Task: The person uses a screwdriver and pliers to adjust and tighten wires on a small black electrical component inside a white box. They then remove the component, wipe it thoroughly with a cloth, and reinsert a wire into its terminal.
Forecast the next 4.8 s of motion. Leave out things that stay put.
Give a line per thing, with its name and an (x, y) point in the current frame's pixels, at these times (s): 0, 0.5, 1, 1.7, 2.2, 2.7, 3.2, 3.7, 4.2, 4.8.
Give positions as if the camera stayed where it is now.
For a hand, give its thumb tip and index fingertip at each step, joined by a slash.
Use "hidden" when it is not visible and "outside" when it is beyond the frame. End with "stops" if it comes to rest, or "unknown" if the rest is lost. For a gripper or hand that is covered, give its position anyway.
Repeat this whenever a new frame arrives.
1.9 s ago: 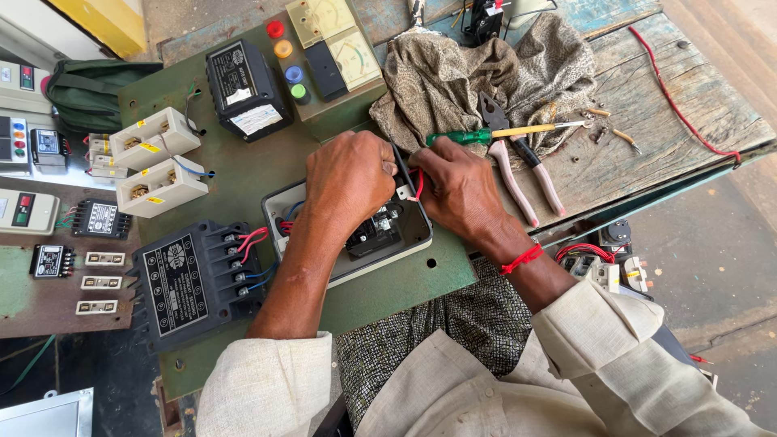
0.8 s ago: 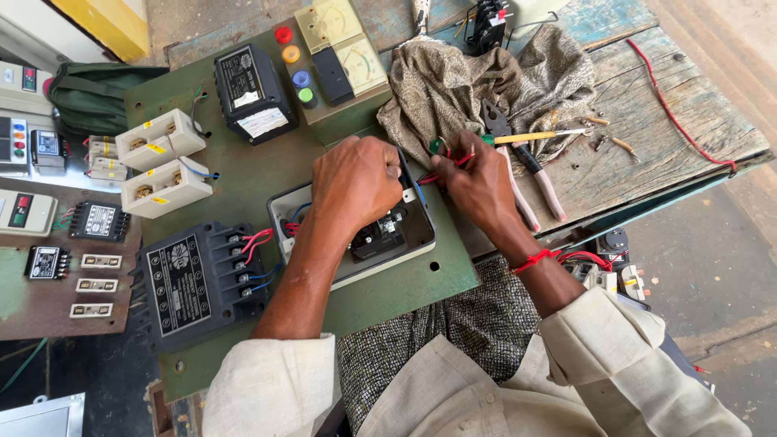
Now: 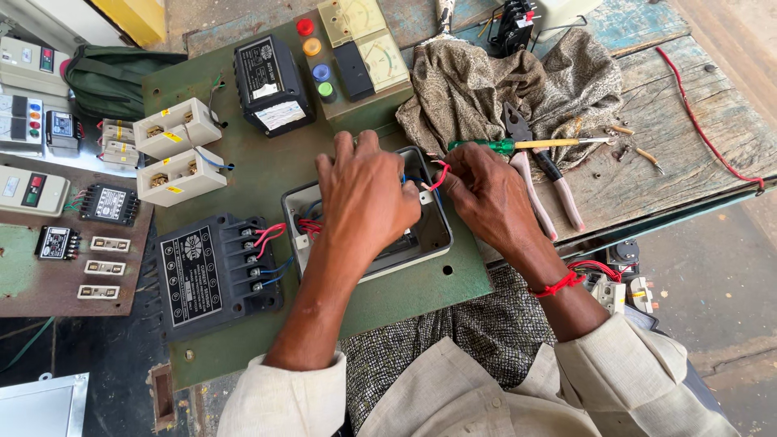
green-handled screwdriver: (524, 144) (524, 144) (524, 144) (534, 141) (506, 119) (421, 88) (382, 110) (374, 118) (361, 120) (356, 128)
left hand: (406, 193)/(396, 178) (391, 155)/(395, 162) (390, 161)/(389, 162) (392, 173)/(392, 172) (389, 171)/(391, 172) (406, 160)/(404, 127) (393, 164)/(390, 148) (389, 165)/(388, 153) (393, 151)/(365, 161) (391, 149)/(372, 153)
right hand: (446, 177)/(453, 163) (415, 178)/(409, 141) (399, 171)/(403, 158) (454, 146)/(437, 127) (487, 128)/(498, 129) outside/(411, 21) (385, 3)/(343, 67) (347, 32)/(341, 97) (401, 156)/(402, 144) (404, 173)/(397, 156)

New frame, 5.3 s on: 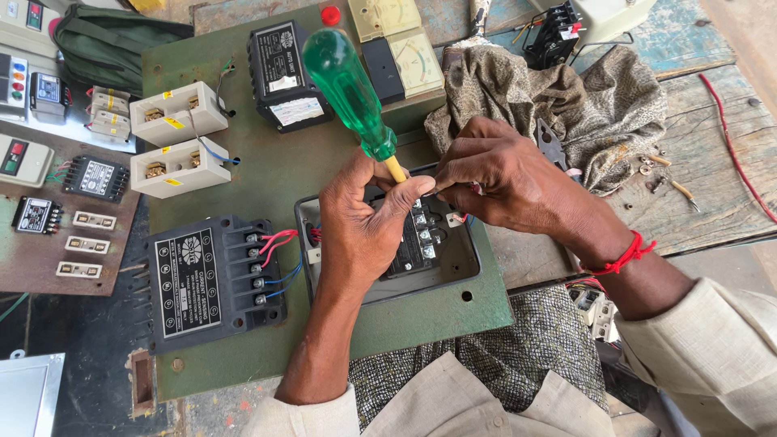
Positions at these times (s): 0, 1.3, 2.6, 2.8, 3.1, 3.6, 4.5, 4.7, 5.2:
green-handled screwdriver: (384, 151) (382, 151) (583, 162) stops
pink-handled pliers: (559, 164) (559, 164) (559, 164) (558, 193) (570, 194) (579, 200) (542, 226) (532, 225) (528, 222)
left hand: (431, 180)/(407, 175) (428, 176)/(410, 175) (427, 210)/(468, 201) (427, 183)/(456, 165) (423, 187)/(431, 183) (412, 202)/(432, 206) (444, 156)/(434, 142) (446, 159)/(434, 143) (445, 162)/(437, 139)
right hand: (450, 201)/(433, 189) (447, 200)/(440, 180) (552, 206)/(584, 182) (545, 242)/(590, 204) (576, 211)/(568, 201) (566, 256)/(551, 212) (573, 280)/(557, 208) (570, 276)/(557, 214) (560, 270)/(555, 211)

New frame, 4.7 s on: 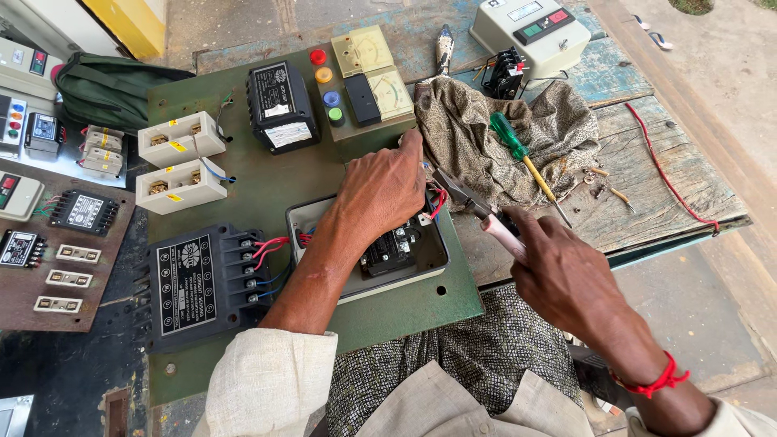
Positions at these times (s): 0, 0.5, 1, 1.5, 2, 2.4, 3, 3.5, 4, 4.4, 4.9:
pink-handled pliers: (492, 220) (488, 215) (492, 222) (501, 213) (493, 219) (515, 225) (494, 215) (497, 227) (498, 213) (492, 227) (501, 216)
left hand: (415, 166)/(406, 153) (415, 168)/(408, 149) (407, 177)/(415, 172) (405, 175)/(413, 171) (414, 174)/(412, 165) (416, 178)/(419, 172) (414, 176)/(418, 170) (410, 182)/(416, 171) (403, 178)/(413, 165) (408, 183)/(414, 170) (403, 178)/(415, 166)
right hand: (526, 261)/(512, 210) (517, 256)/(509, 206) (532, 246)/(504, 239) (527, 259)/(508, 201) (524, 262)/(513, 209) (538, 272)/(509, 236) (526, 250)/(512, 194) (519, 262)/(490, 242) (519, 248)/(512, 191) (507, 259)/(488, 222) (515, 259)/(497, 208)

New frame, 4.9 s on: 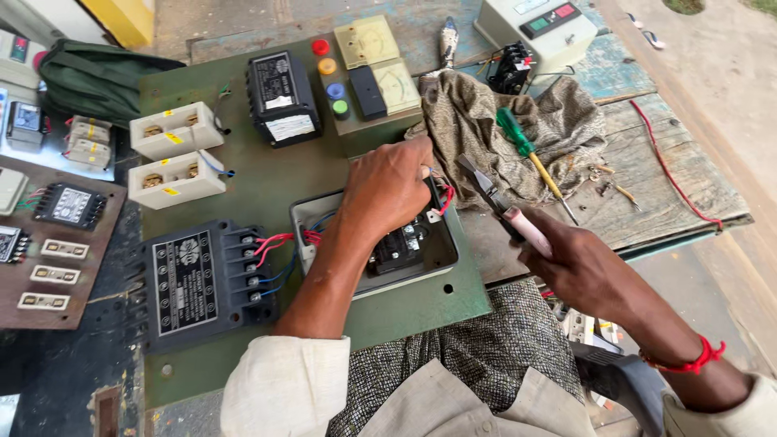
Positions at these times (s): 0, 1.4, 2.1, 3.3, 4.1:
pink-handled pliers: (510, 214) (499, 215) (508, 216) (505, 220) (512, 190)
left hand: (412, 173)/(424, 161) (418, 172)/(425, 163) (414, 174)/(426, 160) (419, 173)/(426, 164) (418, 180)/(423, 177)
right hand: (525, 258)/(507, 206) (530, 246)/(524, 198) (533, 253)/(521, 203) (525, 250)/(515, 199) (517, 228)/(529, 211)

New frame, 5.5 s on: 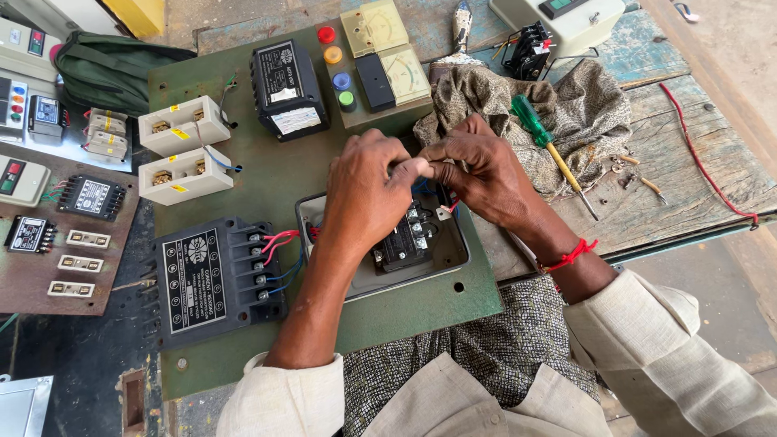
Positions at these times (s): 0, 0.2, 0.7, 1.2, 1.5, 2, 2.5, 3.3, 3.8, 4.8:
green-handled screwdriver: (552, 149) (552, 149) (552, 149) (552, 149) (552, 149) (552, 149) (552, 149) (552, 149) (552, 149) (563, 103)
left hand: (420, 165)/(407, 172) (415, 165)/(404, 167) (409, 168)/(405, 171) (412, 176)/(410, 178) (402, 173)/(406, 180) (404, 174)/(405, 178) (404, 174)/(406, 177) (402, 172)/(404, 179) (403, 170)/(405, 178) (411, 170)/(409, 173)
right hand: (422, 176)/(422, 161) (421, 177)/(419, 162) (421, 195)/(423, 171) (424, 192)/(421, 180) (432, 196)/(426, 180) (432, 196)/(423, 183) (433, 196)/(422, 180) (426, 187)/(421, 169) (437, 182)/(427, 166) (556, 95)/(595, 17)

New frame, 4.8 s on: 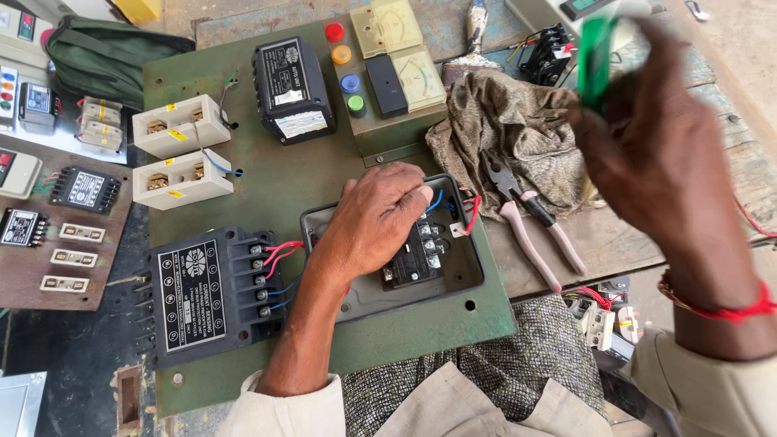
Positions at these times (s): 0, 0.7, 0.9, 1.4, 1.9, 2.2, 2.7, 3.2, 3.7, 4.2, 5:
green-handled screwdriver: (591, 127) (451, 128) (445, 132) (430, 150) (427, 151) (427, 150) (426, 154) (430, 161) (434, 164) (429, 168) (417, 176)
left hand: (425, 192)/(422, 192) (423, 207)/(430, 205) (423, 210)/(426, 211) (423, 213)/(426, 212) (422, 212)/(427, 212) (421, 208)/(428, 208) (411, 212)/(430, 202) (417, 231)/(439, 190) (416, 236)/(437, 195) (416, 235)/(438, 193) (447, 200)/(424, 197)
right hand: (586, 119)/(637, 39) (446, 131)/outside (434, 144)/outside (428, 166)/(432, 17) (413, 172)/(419, 29) (402, 163)/(425, 30) (439, 140)/(433, 47) (437, 142)/(423, 35) (428, 140)/(426, 51) (410, 140)/(398, 46) (376, 136)/(378, 121)

